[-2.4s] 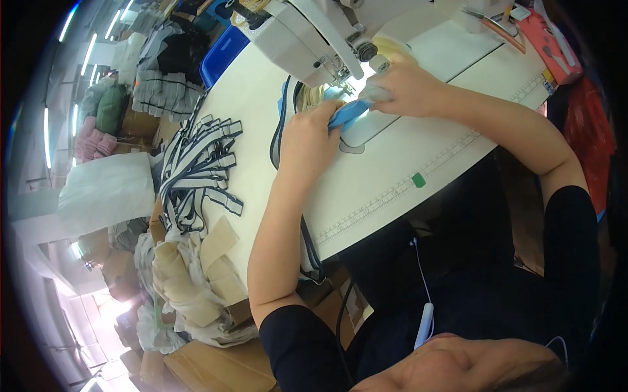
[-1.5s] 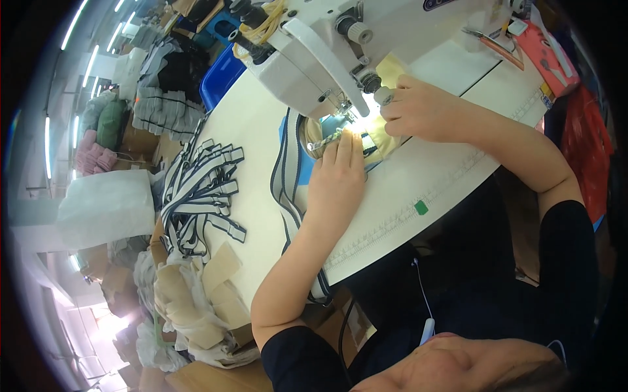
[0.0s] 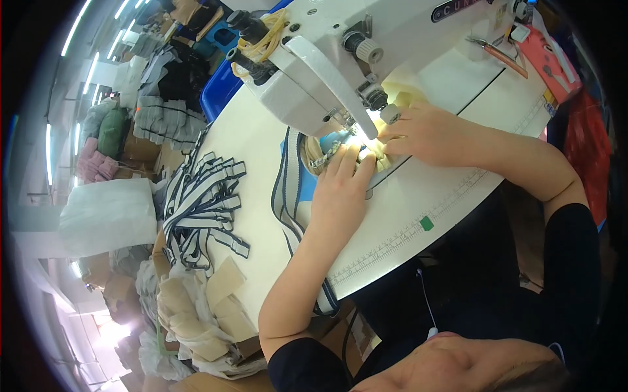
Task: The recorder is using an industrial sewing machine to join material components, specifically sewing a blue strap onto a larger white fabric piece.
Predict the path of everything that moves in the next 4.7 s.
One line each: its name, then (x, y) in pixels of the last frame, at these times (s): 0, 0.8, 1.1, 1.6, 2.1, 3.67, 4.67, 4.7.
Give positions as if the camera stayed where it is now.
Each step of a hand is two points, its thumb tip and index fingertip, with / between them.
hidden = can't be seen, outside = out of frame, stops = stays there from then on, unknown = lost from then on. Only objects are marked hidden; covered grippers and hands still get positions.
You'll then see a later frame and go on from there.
blue and cream fabric bag with striped strap: (355, 149) (355, 146) (352, 146) (350, 144) (349, 145) (343, 135) (335, 135) (333, 136)
left hand: (358, 181)/(370, 159) (349, 174)/(363, 151) (353, 178)/(366, 155) (363, 169)/(362, 161) (364, 168)/(363, 158) (352, 149)/(345, 142) (338, 136)/(330, 135) (338, 135)/(331, 134)
right hand: (405, 149)/(394, 150) (401, 141)/(390, 144) (402, 147)/(389, 154) (406, 154)/(389, 159) (404, 158)/(392, 162) (396, 144)/(376, 138) (396, 133)/(372, 126) (396, 130)/(364, 123)

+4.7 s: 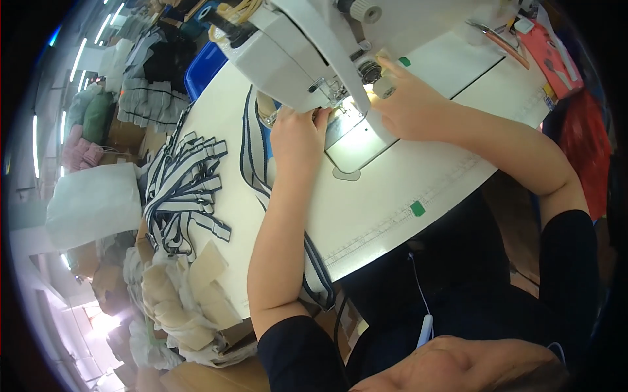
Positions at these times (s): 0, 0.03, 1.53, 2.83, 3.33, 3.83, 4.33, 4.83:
blue and cream fabric bag with striped strap: (322, 113) (320, 113) (334, 125) (338, 128) (330, 127) (330, 124) stops
left hand: (326, 113)/(317, 113) (326, 113)/(318, 112) (349, 148)/(353, 129) (338, 149)/(346, 129) (351, 151)/(353, 129) stops
right hand: (388, 113)/(362, 104) (388, 109)/(354, 100) (385, 146)/(381, 115) (398, 126)/(390, 119) (391, 148)/(373, 124) (388, 149)/(371, 125) (389, 150)/(378, 128) (387, 149)/(372, 129)

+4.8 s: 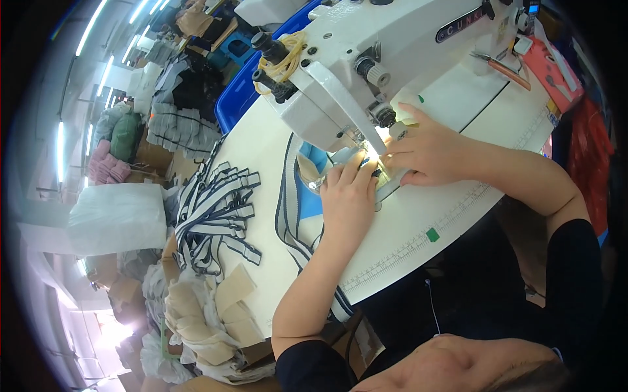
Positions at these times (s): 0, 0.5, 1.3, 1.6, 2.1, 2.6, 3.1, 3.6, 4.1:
blue and cream fabric bag with striped strap: (351, 158) (352, 159) (349, 155) (349, 153) (346, 154) (348, 153) (340, 152) (340, 149) (334, 147)
left hand: (372, 180)/(371, 165) (372, 177)/(372, 167) (370, 174)/(368, 164) (369, 169)/(365, 162) (364, 166)/(361, 160) (365, 165)/(362, 160) (358, 161)/(356, 157) (353, 153)/(350, 149) (351, 145)/(343, 142)
right hand: (405, 182)/(391, 164) (405, 183)/(392, 167) (404, 179)/(390, 162) (403, 179)/(391, 160) (397, 176)/(383, 157) (398, 175)/(389, 159) (392, 173)/(381, 155) (389, 169)/(378, 146) (390, 168)/(380, 140)

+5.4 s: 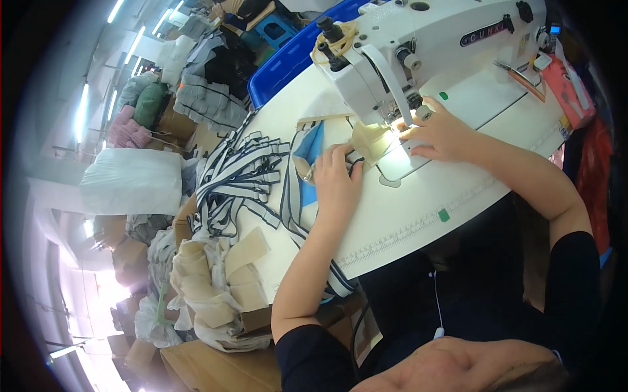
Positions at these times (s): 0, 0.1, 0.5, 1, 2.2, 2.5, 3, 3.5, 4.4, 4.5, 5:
blue and cream fabric bag with striped strap: (339, 149) (339, 148) (337, 145) (264, 57) hidden hidden hidden hidden hidden hidden hidden
gray strap with navy edges: hidden hidden hidden hidden hidden hidden hidden (228, 180) (307, 209) (305, 201) (350, 164)
left hand: (360, 163)/(349, 149) (354, 164)/(343, 146) (357, 166)/(346, 150) outside (216, 310)/(199, 294) (251, 241)/(238, 224) (273, 185)/(255, 190) (240, 151)/(244, 146) (368, 185)/(371, 178) (356, 179)/(359, 170) (308, 169)/(304, 157)
right hand: (415, 154)/(403, 138) (415, 153)/(405, 139) (412, 152)/(403, 138) (414, 151)/(410, 140) (423, 130)/(416, 124) (422, 130)/(416, 124) (423, 134)/(420, 128) (419, 136)/(416, 132) (396, 192)/(379, 169) (398, 188)/(383, 171) (434, 144)/(426, 135)

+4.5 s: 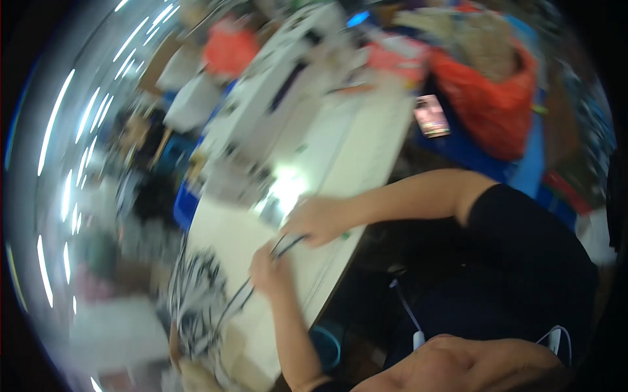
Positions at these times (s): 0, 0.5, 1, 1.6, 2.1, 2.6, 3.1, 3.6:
gray strap with navy edges: (245, 289) (268, 245) (268, 253) (271, 258) (275, 281) (250, 280) (253, 271) (254, 275)
left hand: (276, 253)/(272, 246) (245, 265)/(236, 258) (240, 288)/(238, 287) (248, 297)/(242, 299) (248, 327)/(246, 324) (230, 318)/(216, 313) (262, 313)/(247, 306) (262, 318)/(249, 309)
right hand: (307, 241)/(287, 236) (316, 191)/(306, 188) (310, 181)/(308, 169) (325, 173)/(307, 167) (327, 192)/(324, 198) (308, 188)/(290, 184) (439, 110)/(432, 99) (469, 66)/(478, 51)

